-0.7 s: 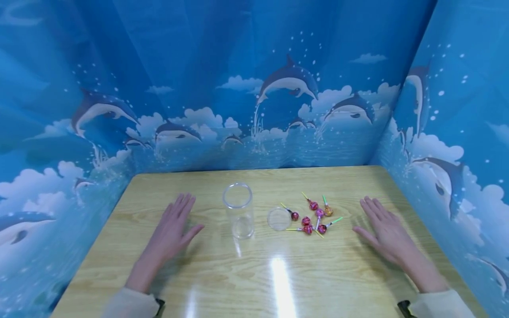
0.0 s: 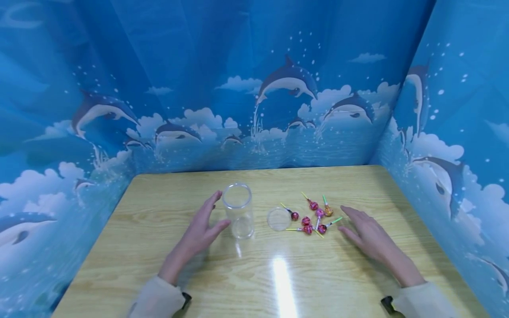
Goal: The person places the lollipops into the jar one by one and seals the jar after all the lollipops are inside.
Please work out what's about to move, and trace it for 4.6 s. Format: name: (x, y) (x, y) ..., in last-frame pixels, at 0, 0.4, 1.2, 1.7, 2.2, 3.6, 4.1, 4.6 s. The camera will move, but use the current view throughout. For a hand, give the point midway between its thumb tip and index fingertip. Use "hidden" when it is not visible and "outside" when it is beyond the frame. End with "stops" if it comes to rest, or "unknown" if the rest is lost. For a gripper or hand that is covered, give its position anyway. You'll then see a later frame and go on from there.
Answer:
dark red lollipop with green stick: (324, 228) (324, 228) (321, 229) (323, 225) (318, 209) (272, 181) (256, 182) (239, 189)
left hand: (223, 205) (230, 202) (240, 199) stops
right hand: (341, 218) (335, 219) (333, 226) (338, 222) (333, 210) (290, 180) (272, 180) (254, 184)

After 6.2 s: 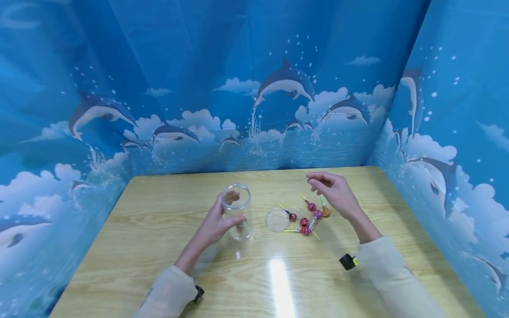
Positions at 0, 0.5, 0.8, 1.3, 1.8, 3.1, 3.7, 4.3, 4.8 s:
orange lollipop with green stick: (326, 212) (326, 212) (326, 212) (326, 212) (326, 211) (332, 213) (338, 209) (331, 197) (312, 194)
right hand: (308, 179) (328, 183) (331, 187) (329, 194) (323, 198) (341, 217) (348, 211) (343, 201) (322, 196)

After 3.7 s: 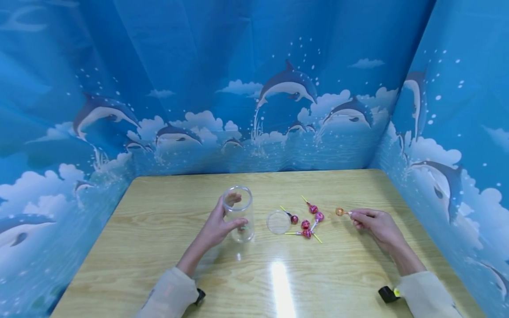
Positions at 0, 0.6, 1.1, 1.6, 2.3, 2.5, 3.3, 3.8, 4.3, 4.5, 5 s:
orange lollipop with green stick: (340, 212) (334, 200) (314, 197) (285, 195) (261, 191) (255, 191) (242, 197) (244, 234) stops
right hand: (350, 214) (345, 204) (324, 199) (296, 195) (272, 190) (266, 189) (247, 188) (242, 187) (266, 186) (280, 189) (304, 201)

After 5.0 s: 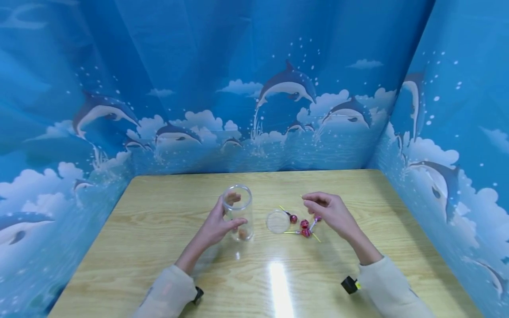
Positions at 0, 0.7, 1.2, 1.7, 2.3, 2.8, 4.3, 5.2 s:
red lollipop with yellow stick: (305, 224) (305, 224) (305, 224) (305, 224) (305, 224) (305, 224) (312, 228) (326, 220)
right hand: (304, 201) (330, 217) (338, 226) (334, 233) (322, 239) (318, 240) (327, 234) (343, 220)

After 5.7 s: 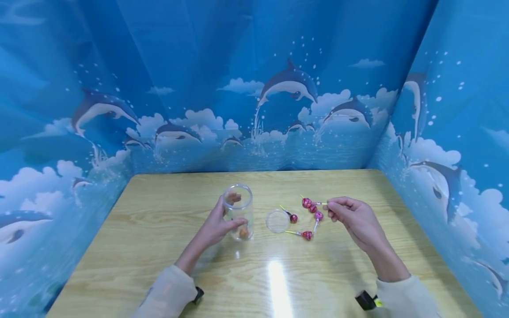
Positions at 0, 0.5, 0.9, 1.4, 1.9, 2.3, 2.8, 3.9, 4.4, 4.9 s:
red lollipop with yellow stick: (308, 203) (279, 189) (260, 183) (245, 184) (235, 195) (243, 219) hidden hidden hidden hidden
right hand: (326, 205) (298, 189) (279, 182) (263, 182) (251, 185) (249, 181) (273, 179) (325, 204) (324, 216) (319, 221)

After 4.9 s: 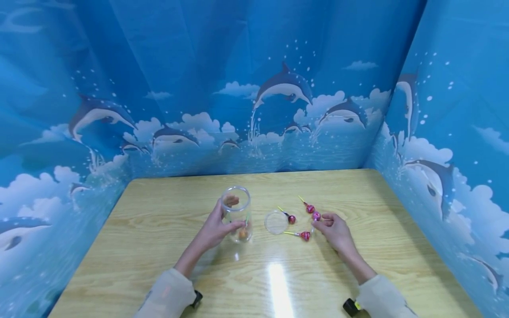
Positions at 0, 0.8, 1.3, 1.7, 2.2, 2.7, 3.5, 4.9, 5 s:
pink lollipop with white stick: (316, 216) (314, 218) (315, 218) (321, 222) (326, 215) (322, 205) (301, 194) (252, 186) (248, 187)
right hand: (317, 221) (320, 229) (327, 232) (336, 224) (342, 217) (339, 207) (319, 194) (271, 184) (268, 184)

